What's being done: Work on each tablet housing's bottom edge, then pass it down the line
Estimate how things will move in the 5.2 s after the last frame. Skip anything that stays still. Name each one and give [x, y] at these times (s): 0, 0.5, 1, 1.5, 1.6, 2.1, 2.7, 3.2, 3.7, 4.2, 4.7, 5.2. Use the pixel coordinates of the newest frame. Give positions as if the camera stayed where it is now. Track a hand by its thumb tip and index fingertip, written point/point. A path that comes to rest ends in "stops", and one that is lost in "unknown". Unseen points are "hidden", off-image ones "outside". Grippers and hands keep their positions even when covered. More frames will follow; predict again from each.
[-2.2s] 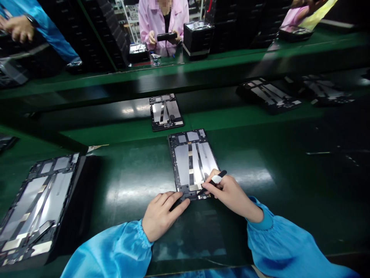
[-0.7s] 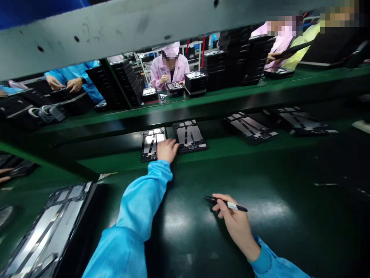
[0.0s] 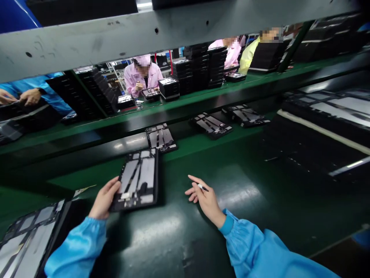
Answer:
open tablet housing: [136, 180] [172, 194] [168, 193] [170, 193] [171, 193] [172, 191] [171, 192] [172, 192] [172, 192] stops
black tweezers with white label: [200, 186] [208, 209] [185, 226] [183, 226] [183, 227] [182, 230] [191, 225] [199, 221] [191, 234] [197, 239] [186, 206] [175, 202]
left hand: [124, 179]/[122, 177] [158, 229]/[158, 209] [168, 230]/[171, 225] [169, 233]/[170, 232] [170, 232]/[170, 233] [162, 243]/[170, 232] [164, 242]/[172, 229] [163, 242]/[172, 230] [162, 242]/[170, 232] [178, 276]/[189, 268] [168, 256]/[176, 246] [164, 243]/[169, 236]
right hand: [192, 182]/[187, 176] [201, 208]/[197, 193] [179, 222]/[170, 215] [174, 226]/[165, 220] [174, 226]/[165, 220] [176, 225]/[165, 222] [184, 226]/[177, 220] [190, 222]/[188, 224] [180, 236]/[176, 235] [187, 245]/[191, 248] [176, 214]/[183, 215] [165, 214]/[172, 212]

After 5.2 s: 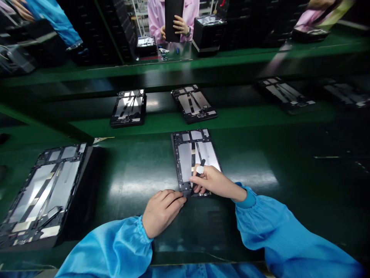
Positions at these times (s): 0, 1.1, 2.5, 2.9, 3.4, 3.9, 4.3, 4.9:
open tablet housing: [197, 162] [197, 160] [200, 159] [209, 158] [198, 94] stops
open tablet housing: [194, 103] [194, 103] [194, 103] [194, 103] [194, 103] [203, 136] [212, 167] [205, 169]
black tweezers with white label: [199, 172] [203, 172] [215, 177] [236, 174] [238, 164] [238, 159] [232, 170] [237, 173]
left hand: [182, 204]/[187, 199] [178, 203]/[188, 196] [187, 202]/[195, 194] [196, 198]/[199, 188] [178, 110]/[174, 105] unknown
right hand: [187, 180]/[192, 180] [194, 178]/[198, 181] [204, 179]/[207, 184] [228, 167]/[227, 174] [231, 158]/[225, 160] [233, 153]/[220, 150] [225, 166]/[221, 154] [226, 167]/[226, 155]

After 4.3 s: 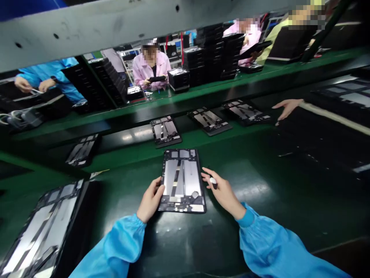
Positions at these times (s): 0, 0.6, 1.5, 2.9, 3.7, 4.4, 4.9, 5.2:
black tweezers with white label: [212, 181] [216, 183] [195, 218] [213, 210] [212, 220] [191, 192] [187, 191] [186, 191]
left hand: [163, 186]/[163, 178] [175, 216]/[173, 197] [174, 226]/[180, 217] [175, 226]/[183, 217] [192, 254]/[202, 247] [178, 229]/[180, 224] [176, 227]/[178, 221] [176, 227]/[179, 222]
right hand: [205, 179]/[201, 168] [206, 179]/[206, 169] [186, 212]/[176, 209] [203, 211]/[199, 211] [202, 226]/[205, 230] [182, 201]/[188, 202] [177, 202]/[183, 201] [177, 202]/[183, 201]

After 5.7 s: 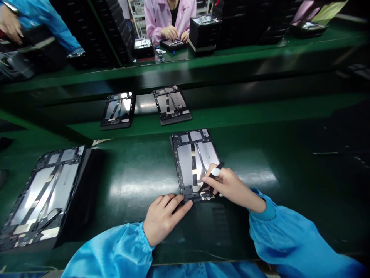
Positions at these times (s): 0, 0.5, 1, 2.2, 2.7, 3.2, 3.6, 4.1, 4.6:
open tablet housing: [196, 164] [197, 164] [198, 164] [196, 91] stops
open tablet housing: [171, 104] [171, 104] [171, 104] [171, 104] [147, 101] [197, 162] stops
black tweezers with white label: [213, 175] [216, 180] [216, 180] [227, 173] [223, 167] [227, 169] [226, 183] [227, 196] [203, 196]
left hand: [180, 208]/[190, 202] [181, 207]/[191, 202] [181, 205]/[193, 199] [171, 109]/[167, 105] [134, 107]/[129, 107] [168, 158]/[164, 152] [174, 179]/[172, 167] [182, 198]/[183, 192] [187, 198]/[189, 196]
right hand: [200, 179]/[203, 183] [205, 182]/[208, 188] [204, 182]/[207, 188] [217, 169]/[210, 169] [215, 162]/[206, 159] [217, 168]/[215, 155] [215, 190]/[216, 167] [214, 191]/[210, 179] [193, 194]/[187, 188]

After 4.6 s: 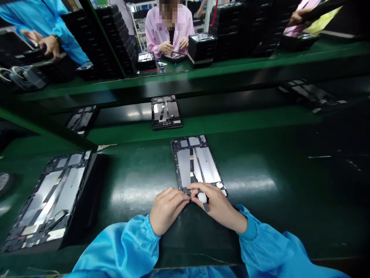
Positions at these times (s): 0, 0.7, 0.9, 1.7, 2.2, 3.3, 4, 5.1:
black tweezers with white label: [203, 198] [199, 203] [199, 204] [212, 204] [221, 204] [222, 219] [199, 177] [213, 181]
left hand: [188, 201]/[190, 199] [180, 209]/[187, 199] [178, 208]/[188, 201] [181, 206]/[190, 200] [179, 207]/[188, 201] [200, 244]/[211, 239] [182, 209]/[186, 204] [179, 208]/[189, 202]
right hand: [194, 197]/[187, 190] [196, 197]/[184, 193] [199, 198]/[184, 193] [203, 201]/[199, 200] [209, 201]/[203, 199] [210, 222]/[214, 226] [187, 186]/[193, 185] [202, 183]/[205, 189]

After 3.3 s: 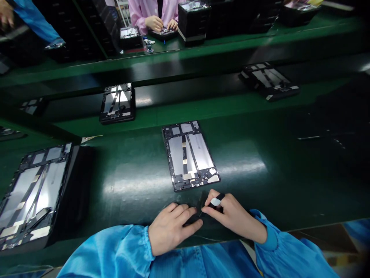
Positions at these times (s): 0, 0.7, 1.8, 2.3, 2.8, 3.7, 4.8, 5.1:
open tablet housing: [190, 154] [186, 155] [186, 154] [186, 154] [186, 154] [186, 139] [140, 97] [140, 97]
open tablet housing: [270, 80] [270, 80] [270, 80] [270, 80] [270, 80] [270, 80] [221, 109] [209, 151]
black tweezers with white label: [213, 203] [191, 164] [205, 168] [205, 168] [204, 169] [231, 142] [234, 127] [229, 173]
left hand: [193, 227]/[204, 221] [174, 197]/[179, 192] [172, 196]/[181, 189] [172, 195]/[181, 189] [171, 195]/[183, 187] [191, 168]/[195, 157] [196, 136]/[190, 121] [177, 183]/[177, 166]
right hand: [202, 207]/[206, 210] [178, 175]/[185, 173] [194, 170]/[198, 176] [194, 171]/[197, 176] [193, 171]/[197, 177] [225, 135]/[217, 133] [229, 125]/[229, 118] [220, 180]/[218, 159]

